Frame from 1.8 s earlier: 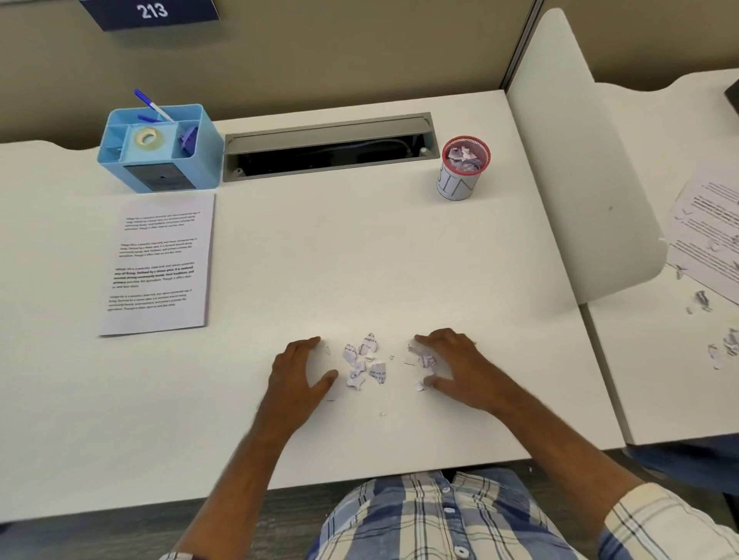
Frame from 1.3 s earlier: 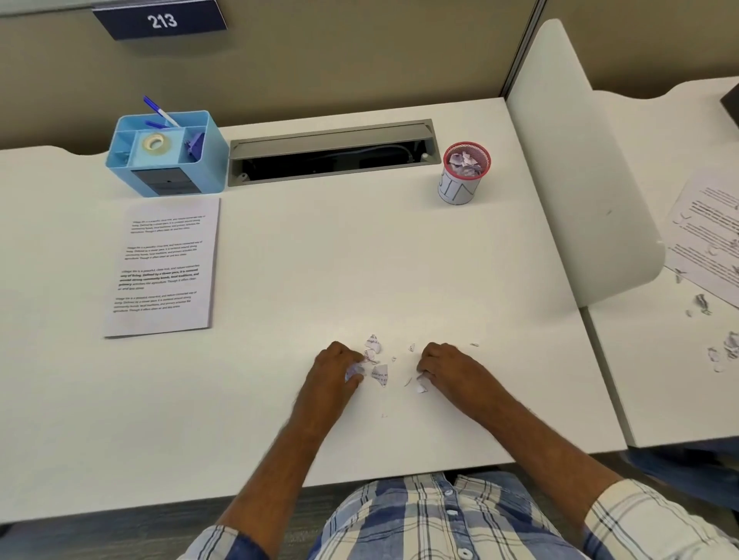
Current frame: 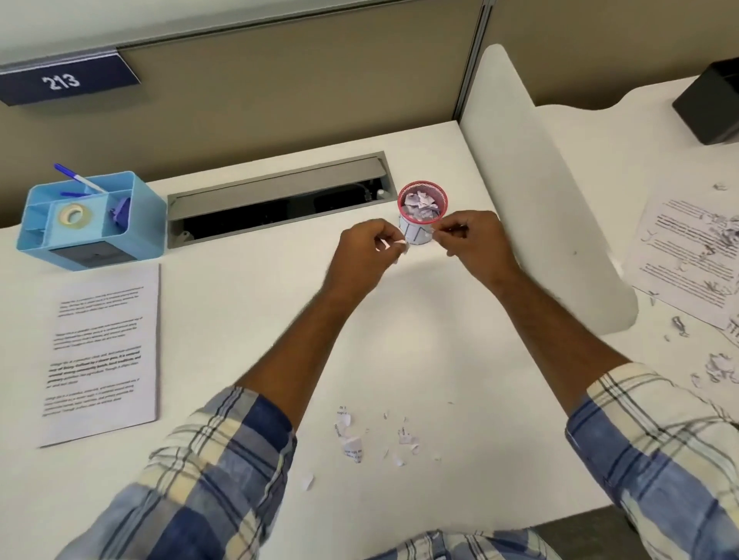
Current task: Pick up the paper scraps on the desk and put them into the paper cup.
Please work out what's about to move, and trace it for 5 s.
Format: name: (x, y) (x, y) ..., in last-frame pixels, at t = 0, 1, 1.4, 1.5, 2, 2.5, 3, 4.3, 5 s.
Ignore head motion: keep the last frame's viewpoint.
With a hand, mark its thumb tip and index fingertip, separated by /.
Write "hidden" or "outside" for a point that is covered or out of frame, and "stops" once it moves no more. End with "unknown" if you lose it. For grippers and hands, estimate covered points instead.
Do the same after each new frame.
printed paper scrap: (352, 449) (352, 449) (352, 449) (352, 449) (352, 449) (352, 449) (358, 448) (351, 368) (417, 193)
bunch of small paper scraps: (406, 440) (406, 440) (406, 440) (406, 440) (406, 440) (406, 440) (394, 443) (433, 358) (429, 194)
left hand: (401, 244)/(399, 245) (358, 265)/(357, 257) (300, 410)/(296, 395) (291, 438)/(285, 421) (310, 466)/(309, 444) (351, 507)/(336, 472) (362, 506)/(348, 442) (347, 371)/(350, 366) (417, 199)/(417, 194)
right hand: (437, 234)/(435, 229) (446, 255)/(439, 249) (452, 376)/(442, 365) (458, 391)/(445, 377) (425, 434)/(399, 422) (424, 470)/(406, 432) (405, 462)/(379, 427) (433, 360)/(427, 356) (436, 195)/(428, 191)

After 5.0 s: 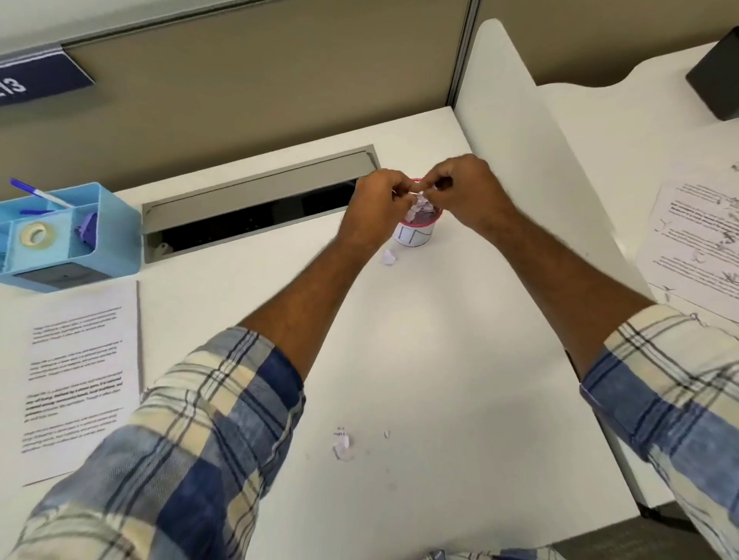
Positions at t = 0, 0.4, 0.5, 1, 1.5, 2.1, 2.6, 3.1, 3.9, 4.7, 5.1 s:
crumpled printed paper scrap: (342, 443) (342, 443) (342, 443) (342, 443) (342, 443) (342, 443) (352, 442) (336, 397) (420, 195) hidden hidden
small crumpled white paper scrap: (389, 257) (389, 257) (389, 257) (389, 257) (392, 280) (395, 307) (404, 335) (420, 298) (432, 188) hidden hidden
left hand: (410, 201)/(409, 195) (392, 192)/(396, 187) (382, 191)/(386, 188) (303, 309)/(310, 303) (255, 422)/(257, 410) (351, 465)/(346, 422) (339, 448)/(349, 445) (324, 405)/(333, 399) (402, 193)/(411, 192) (351, 285)/(360, 278) (331, 408)/(333, 396)
right hand: (431, 195)/(422, 191) (438, 187)/(426, 186) (437, 190)/(428, 186) (436, 191)/(428, 192) (399, 268)/(378, 250) (410, 327)/(389, 314) (416, 344)/(408, 344) (425, 301)/(415, 299) (428, 199)/(426, 188) (418, 302)/(408, 294) (396, 410)/(376, 397)

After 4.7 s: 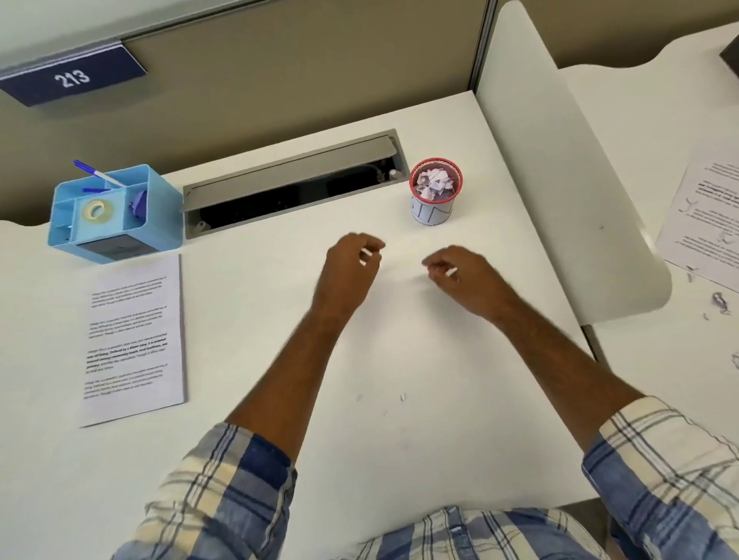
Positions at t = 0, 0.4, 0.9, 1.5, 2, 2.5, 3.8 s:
tiny paper bits: (402, 397) (402, 397) hidden hidden hidden (459, 386) (436, 161)
left hand: (371, 256)/(380, 249) (352, 371)/(353, 361) (358, 424)/(361, 407) (355, 421)/(359, 416) (347, 420)/(352, 422) (332, 403)/(339, 404) (416, 173)/(419, 167)
right hand: (435, 273)/(426, 266) (412, 375)/(394, 364) (417, 429)/(385, 418) (408, 444)/(396, 432) (436, 448)/(423, 450) (470, 391)/(464, 388) (451, 164)/(440, 163)

